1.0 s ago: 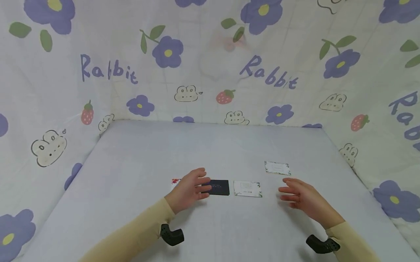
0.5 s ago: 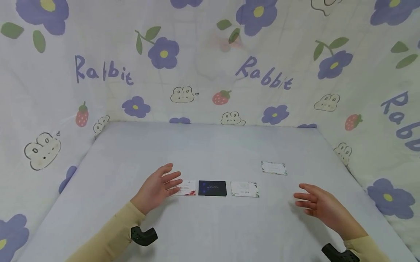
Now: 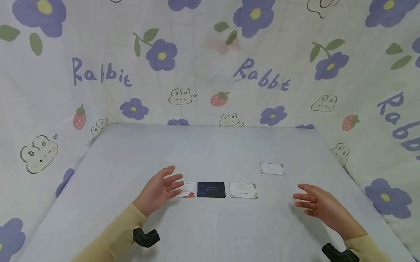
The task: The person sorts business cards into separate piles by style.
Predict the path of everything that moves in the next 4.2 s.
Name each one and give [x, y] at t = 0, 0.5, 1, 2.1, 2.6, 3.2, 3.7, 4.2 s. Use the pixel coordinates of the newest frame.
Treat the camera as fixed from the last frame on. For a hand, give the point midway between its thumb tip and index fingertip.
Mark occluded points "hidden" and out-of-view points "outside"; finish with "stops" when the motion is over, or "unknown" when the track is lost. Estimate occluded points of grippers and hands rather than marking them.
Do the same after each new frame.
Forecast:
white business card with green leaf border: [272, 169] [272, 169] [272, 169] [272, 169] [271, 171] [260, 181] [251, 190] [245, 190]
left hand: [179, 165] [203, 154] [242, 153] [261, 152] [258, 154] [246, 164] [236, 173] [230, 173]
right hand: [294, 181] [294, 172] [292, 163] [283, 159] [285, 160] [277, 168] [269, 175] [263, 175]

